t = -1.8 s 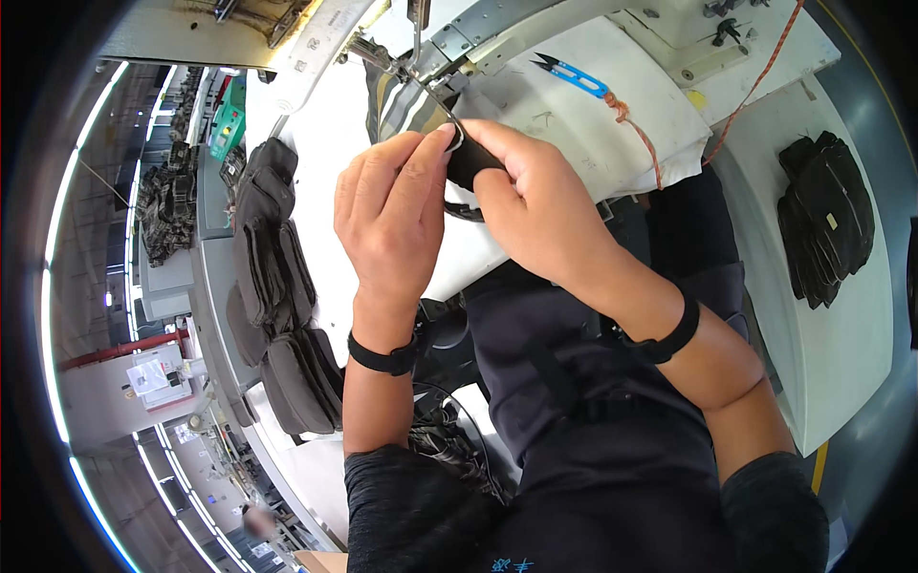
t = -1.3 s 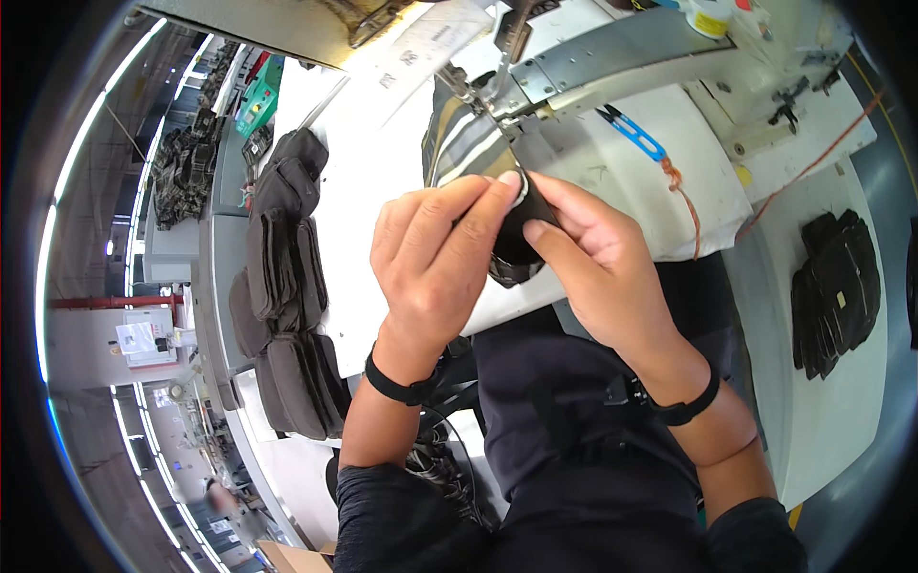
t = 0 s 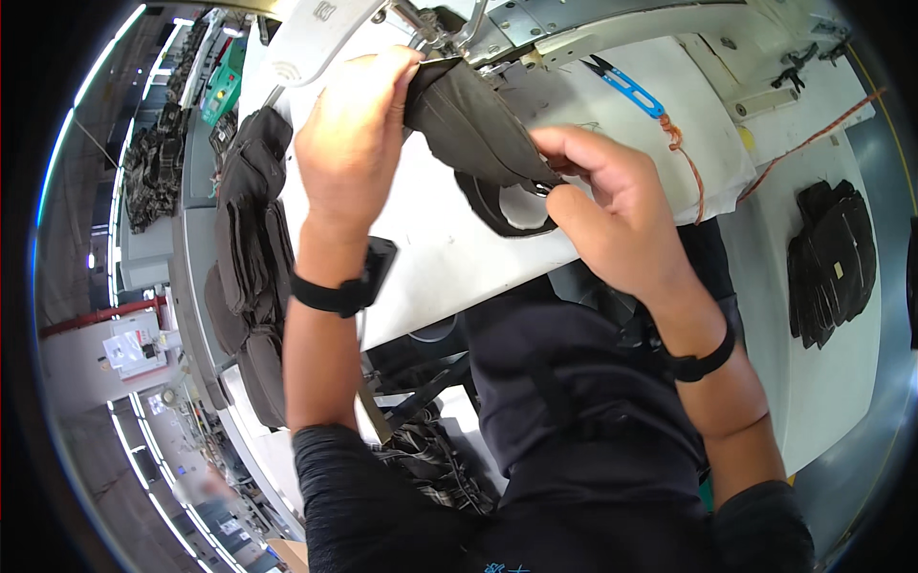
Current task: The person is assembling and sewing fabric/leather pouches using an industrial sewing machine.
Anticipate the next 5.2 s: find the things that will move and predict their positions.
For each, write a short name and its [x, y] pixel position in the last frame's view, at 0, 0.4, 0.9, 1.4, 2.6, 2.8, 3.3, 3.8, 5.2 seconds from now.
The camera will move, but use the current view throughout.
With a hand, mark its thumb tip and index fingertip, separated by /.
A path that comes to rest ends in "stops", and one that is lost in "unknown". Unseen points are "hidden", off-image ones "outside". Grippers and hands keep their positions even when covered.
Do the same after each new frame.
plaid pouch with dark lining and zipper: [466, 129] [461, 149] [454, 153] [461, 146] [457, 141] [457, 140] [479, 151] [435, 114] [453, 150]
left hand: [412, 73]/[410, 57] [403, 105]/[420, 67] [411, 97]/[439, 70] [422, 101]/[427, 80] [412, 110]/[438, 81] [424, 110]/[447, 79] [464, 110]/[467, 87] [479, 147]/[476, 113] [421, 139]/[433, 117]
right hand: [544, 183]/[517, 141] [458, 132]/[448, 104] [473, 115]/[457, 105] [476, 100]/[480, 118] [485, 120]/[468, 92] [483, 118]/[467, 89] [484, 101]/[470, 91] [513, 165]/[498, 127] [500, 188]/[496, 142]

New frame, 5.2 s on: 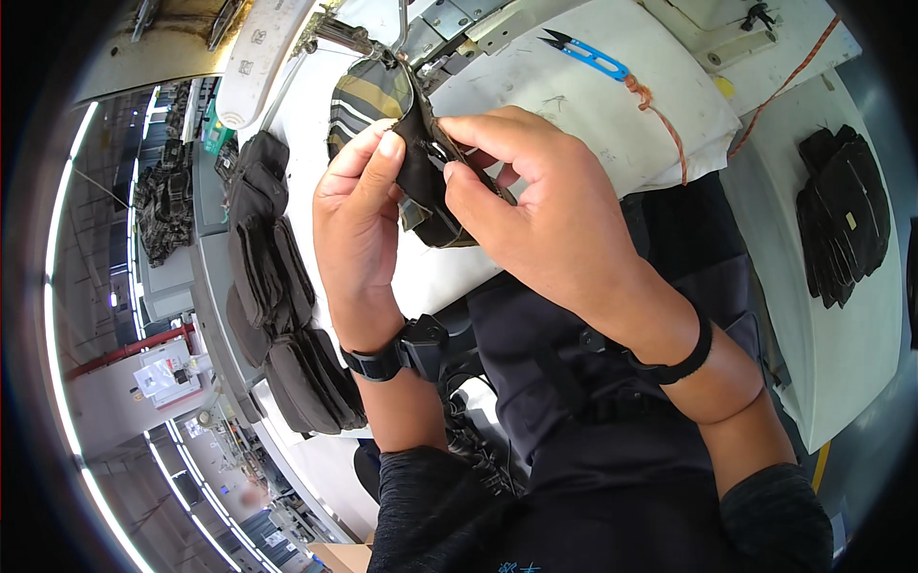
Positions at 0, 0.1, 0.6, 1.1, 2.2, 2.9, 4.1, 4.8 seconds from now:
plaid pouch with dark lining and zipper: [412, 148] [409, 149] [384, 130] [368, 114] [409, 149] [409, 152] [407, 137] [406, 143]
left hand: [383, 142]/[395, 120] [384, 144]/[395, 121] [434, 153]/[421, 134] [434, 127]/[419, 111] [390, 104]/[367, 88] [384, 108]/[389, 79] [469, 184]/[447, 143] [481, 212]/[465, 160]
right hand: [454, 176]/[448, 132] [458, 172]/[449, 126] [460, 163]/[438, 132] [460, 130]/[435, 102] [471, 160]/[456, 129] [426, 105]/[428, 103] [496, 179]/[471, 154] [501, 185]/[475, 154]

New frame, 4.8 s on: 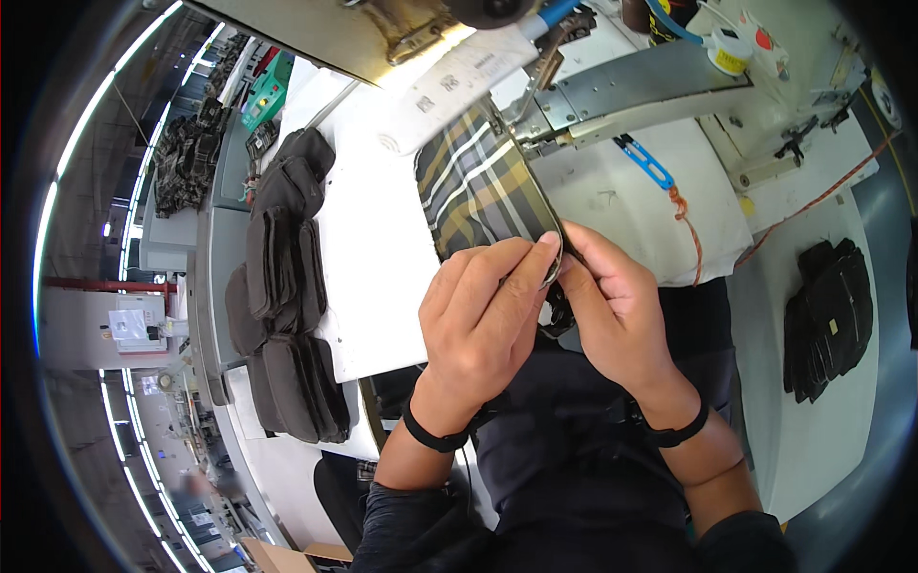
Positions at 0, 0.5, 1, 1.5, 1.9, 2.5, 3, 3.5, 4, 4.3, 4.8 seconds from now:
plaid pouch with dark lining and zipper: [488, 201] [483, 171] [501, 199] [496, 198] [483, 186] [475, 212] [486, 211] [491, 215] [485, 192] [481, 196] [493, 191]
left hand: [535, 278]/[543, 234] [518, 210]/[519, 172] [496, 185]/[503, 154] [484, 169]/[493, 147] [477, 155]/[467, 134] [437, 163]/[485, 143] [476, 160]/[490, 141] [488, 157]/[492, 138] [479, 171]/[484, 142] [465, 172]/[467, 143] [474, 193]/[488, 157]
right hand: [558, 260]/[542, 227] [535, 194]/[519, 169] [526, 178]/[519, 169] [519, 177]/[517, 161] [507, 179]/[519, 172] [505, 181]/[505, 166] [506, 173]/[503, 163] [508, 168]/[505, 170] [521, 205]/[515, 158] [542, 218]/[526, 163] [535, 230]/[514, 174]

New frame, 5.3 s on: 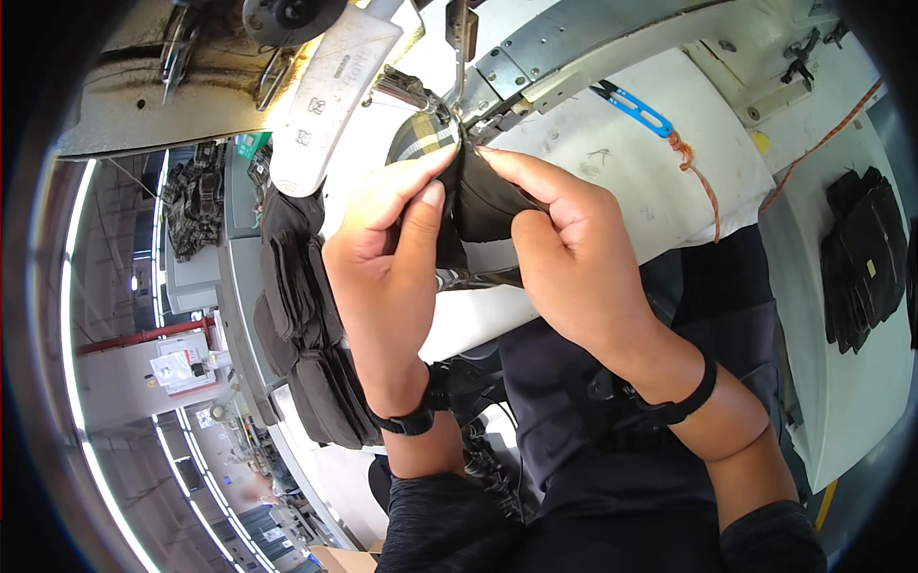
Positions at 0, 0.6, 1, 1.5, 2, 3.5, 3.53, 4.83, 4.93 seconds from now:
plaid pouch with dark lining and zipper: [456, 193] [413, 187] [441, 169] [450, 182] [446, 174] [441, 219] [445, 218] [481, 217] [487, 227]
left hand: [432, 189]/[437, 149] [459, 176]/[468, 130] [478, 213]/[488, 170] [486, 226]/[494, 191] [472, 207]/[482, 176] [412, 168]/[445, 130] [416, 168]/[446, 130] [490, 275]/[440, 235] [482, 275]/[429, 232]
right hand: [529, 211]/[481, 156] [517, 203]/[474, 140] [512, 218]/[496, 172] [523, 221]/[505, 190] [516, 195]/[499, 161] [468, 162]/[482, 162] [470, 163]/[483, 163] [514, 210]/[540, 225] [516, 208]/[547, 227]

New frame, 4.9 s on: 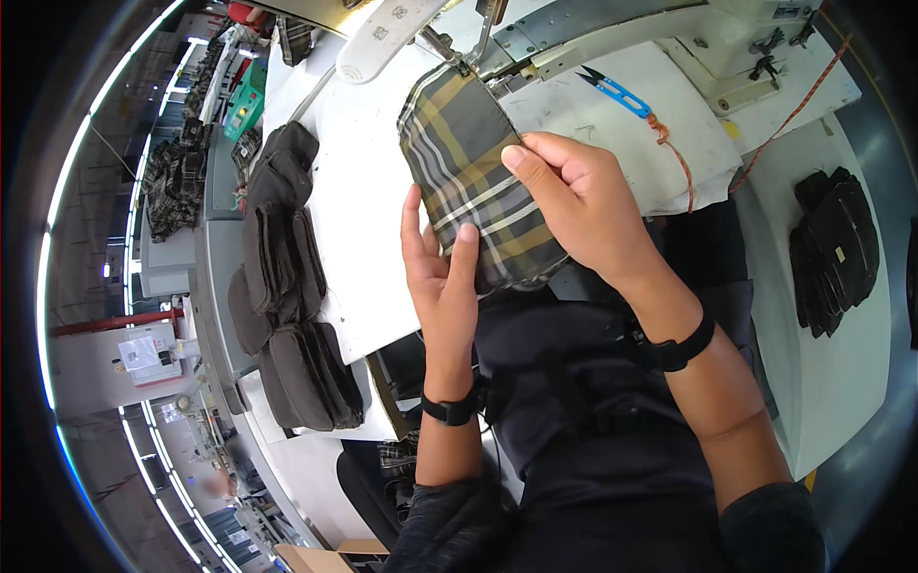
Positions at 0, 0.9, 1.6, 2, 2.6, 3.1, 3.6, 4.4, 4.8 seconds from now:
plaid pouch with dark lining and zipper: [480, 182] [457, 174] [431, 129] [450, 123] [412, 178] [415, 200] [396, 209] [475, 239] [486, 238]
blue thread snips: [617, 92] [617, 92] [617, 92] [610, 92] [551, 136] [485, 185] [620, 105] [604, 107] [604, 107]
left hand: [471, 230]/[422, 192] [421, 232]/[389, 192] [402, 165]/[379, 136] [392, 150]/[412, 132] [399, 215]/[396, 193] [402, 245]/[394, 219] [413, 283]/[381, 222] [432, 313]/[421, 313] [433, 315]/[422, 311]
right hand: [512, 159]/[537, 181] [503, 145]/[512, 172] [499, 108]/[492, 116] [623, 107]/[611, 81] [540, 144]/[547, 142] [469, 197]/[481, 193] [624, 104]/[615, 68] [606, 249]/[585, 238] [620, 249]/[586, 240]

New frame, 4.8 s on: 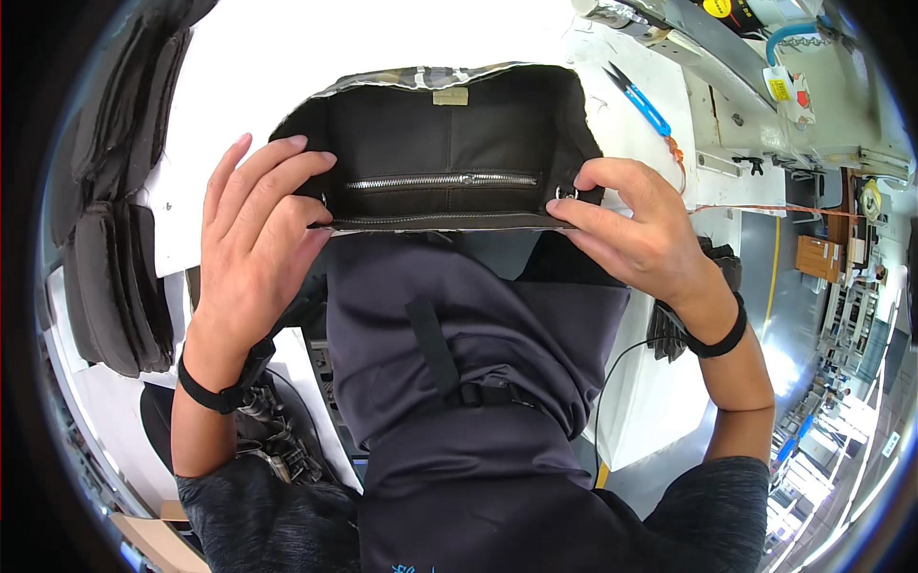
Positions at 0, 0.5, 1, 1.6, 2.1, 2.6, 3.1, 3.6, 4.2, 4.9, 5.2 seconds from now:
left hand: [309, 230]/[305, 223] [297, 220]/[300, 197] [298, 226]/[301, 204] [286, 224]/[289, 197] [301, 223]/[305, 197] [302, 223]/[303, 200] [302, 223]/[305, 199] [297, 224]/[302, 197] [289, 224]/[292, 198] unknown

